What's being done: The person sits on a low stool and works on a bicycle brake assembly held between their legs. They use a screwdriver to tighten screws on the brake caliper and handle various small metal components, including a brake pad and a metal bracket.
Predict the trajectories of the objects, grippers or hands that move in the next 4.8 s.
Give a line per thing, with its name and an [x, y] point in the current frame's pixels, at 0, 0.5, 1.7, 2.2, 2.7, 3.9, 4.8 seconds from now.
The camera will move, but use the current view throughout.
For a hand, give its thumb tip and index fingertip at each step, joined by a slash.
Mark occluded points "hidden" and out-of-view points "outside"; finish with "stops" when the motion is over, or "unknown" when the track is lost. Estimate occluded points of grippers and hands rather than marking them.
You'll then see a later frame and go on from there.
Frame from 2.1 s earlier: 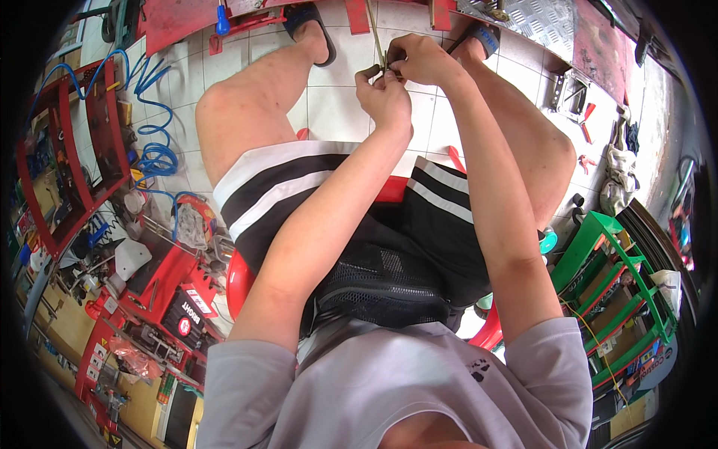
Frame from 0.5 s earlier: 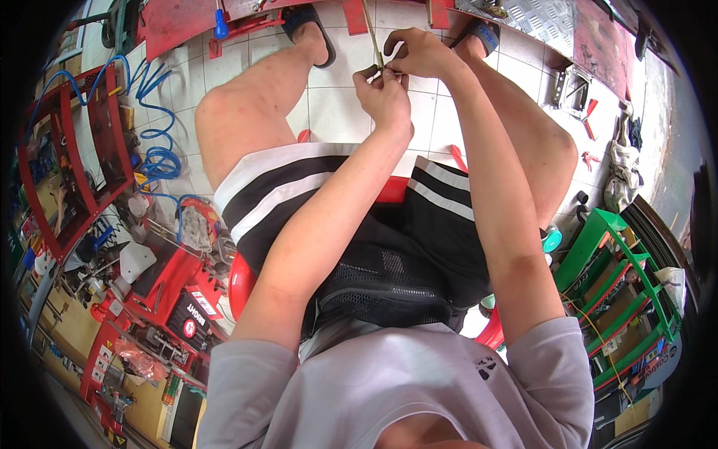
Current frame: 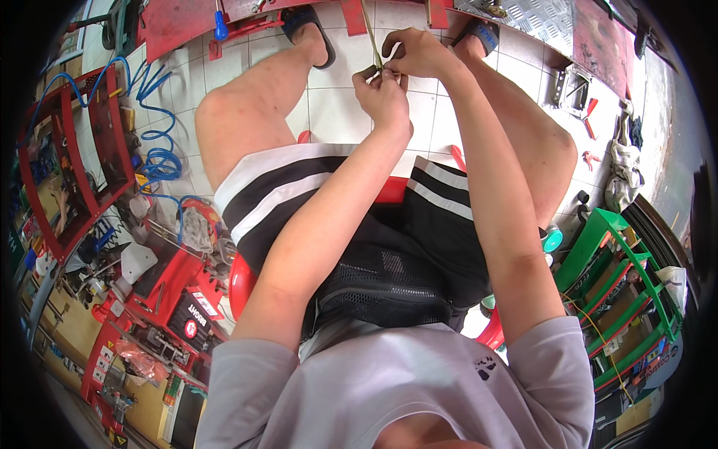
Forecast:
brass-coloured metal bracket frame: [377, 58] [378, 59] [375, 61] [359, 55] [360, 56] [412, 66] [407, 68]
left hand: [387, 70]/[378, 67] [388, 70]/[378, 66] [389, 67]/[376, 66] [369, 67]/[354, 64] [373, 61]/[363, 64] [426, 68]/[416, 65] [432, 76]/[438, 91]
right hand: [388, 62]/[389, 53] [390, 65]/[388, 57] [389, 67]/[384, 59] [365, 67]/[368, 61] [369, 65]/[369, 59] [443, 26]/[433, 16] [423, 30]/[433, 35]

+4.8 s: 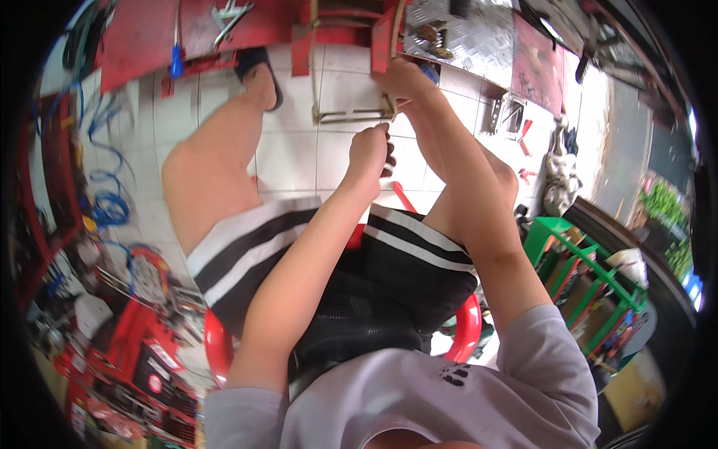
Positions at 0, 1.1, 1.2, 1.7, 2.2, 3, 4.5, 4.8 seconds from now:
brass-coloured metal bracket frame: [355, 116] [323, 128] [325, 129] [328, 129] [347, 123] [337, 117] [357, 128] [357, 129]
left hand: [380, 124]/[385, 138] [387, 112]/[370, 110] [391, 117]/[373, 107] [390, 123]/[373, 107] [384, 78]/[359, 65] [386, 81]/[378, 85] [392, 95]/[391, 106] [390, 94]/[386, 106]
right hand: [370, 76]/[379, 80] [405, 62]/[403, 63] [410, 57]/[408, 57] [398, 40]/[400, 33] [420, 49]/[422, 49] [415, 86]/[412, 86] [413, 115]/[401, 114] [411, 121]/[407, 127]

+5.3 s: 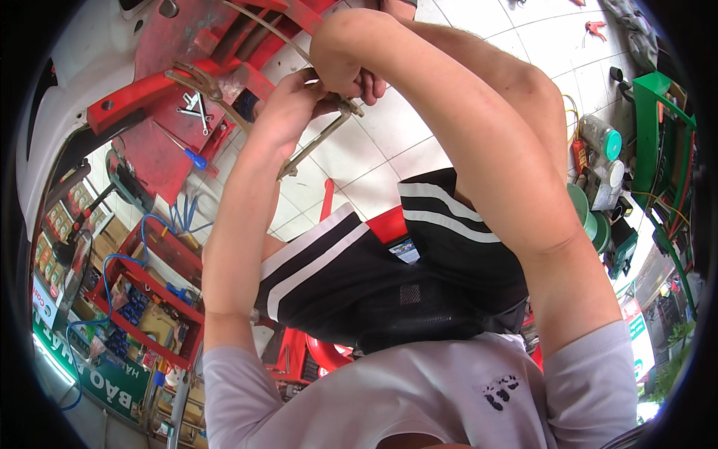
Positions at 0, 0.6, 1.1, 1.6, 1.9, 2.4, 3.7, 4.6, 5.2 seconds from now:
brass-coloured metal bracket frame: [320, 136] [320, 130] [320, 133] [322, 134] [321, 135] [318, 137] [317, 139] [337, 114] [344, 111]
left hand: [334, 82]/[342, 76] [334, 77]/[346, 74] [343, 71]/[352, 68] [340, 77]/[346, 71] [340, 83]/[343, 73] [338, 83]/[339, 74] [343, 88]/[344, 81] [362, 69]/[361, 70] [365, 66]/[364, 66]
right hand: [370, 79]/[357, 92] [360, 80]/[359, 92] [354, 88]/[353, 90] [357, 77]/[355, 85] [357, 83]/[352, 88] [363, 83]/[359, 88] [360, 84]/[357, 93] [366, 87]/[367, 67] [368, 87]/[376, 80]

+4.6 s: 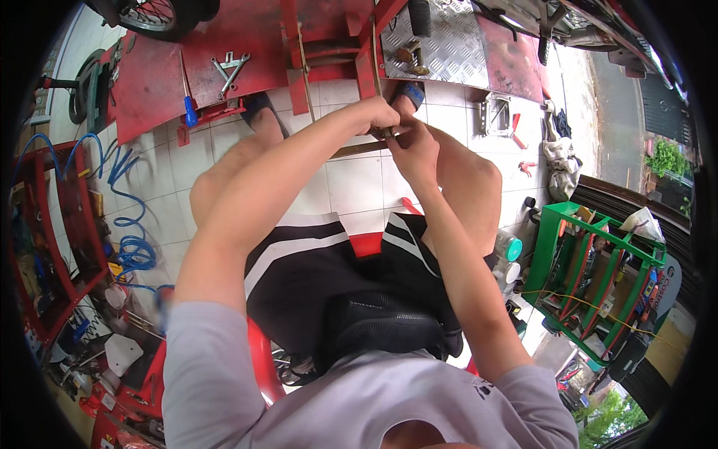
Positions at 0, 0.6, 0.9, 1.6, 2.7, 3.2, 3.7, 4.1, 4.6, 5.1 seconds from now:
brass-coloured metal bracket frame: [359, 147] [363, 148] [349, 153] [347, 144] [351, 143] [354, 122] [361, 120] stops
left hand: [400, 127]/[392, 128] [401, 126]/[394, 127] [386, 98]/[374, 92] [384, 75]/[390, 75] [345, 136]/[342, 130] [334, 120]/[337, 113] [352, 117]/[353, 113] [354, 120]/[354, 114] stops
right hand: [393, 139]/[401, 128] [393, 140]/[396, 140] [373, 148]/[381, 148] [346, 154]/[355, 150] [363, 141]/[370, 143] [368, 121]/[372, 121] stops

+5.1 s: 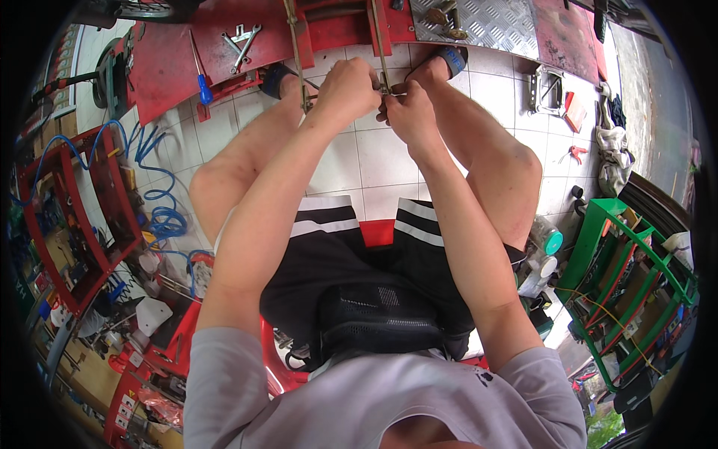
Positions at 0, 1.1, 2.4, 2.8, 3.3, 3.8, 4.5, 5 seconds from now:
brass-coloured metal bracket frame: [381, 90] [385, 89] [386, 88] [385, 87] [386, 87] [378, 101] [368, 95] [366, 92]
left hand: [375, 94]/[372, 86] [373, 95]/[372, 86] [371, 88]/[376, 82] [377, 91]/[377, 87] [381, 93]/[379, 85] [396, 65]/[394, 60] [400, 39]/[409, 34] [385, 18]/[389, 23]

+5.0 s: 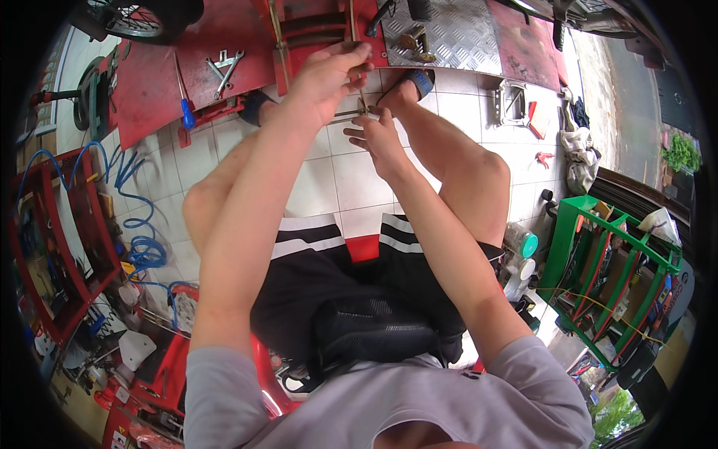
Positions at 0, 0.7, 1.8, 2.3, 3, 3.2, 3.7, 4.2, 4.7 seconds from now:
brass-coloured metal bracket frame: [348, 114] [341, 114] [289, 115] [326, 110] stops
left hand: [368, 44]/[370, 49] [316, 19]/[323, 20] [365, 77]/[358, 66] [312, 56]/[303, 54] [313, 49]/[301, 50] [317, 49]/[303, 49] [320, 50]/[306, 52] [324, 54]/[311, 54] [339, 60]/[330, 56]
right hand: [357, 119]/[366, 108] [378, 72]/[372, 69] [373, 88]/[369, 84] [396, 73]/[395, 77] [391, 55]/[393, 49] [387, 55]/[391, 47] [407, 42]/[403, 42] [396, 46]/[405, 44] [390, 54]/[399, 56]

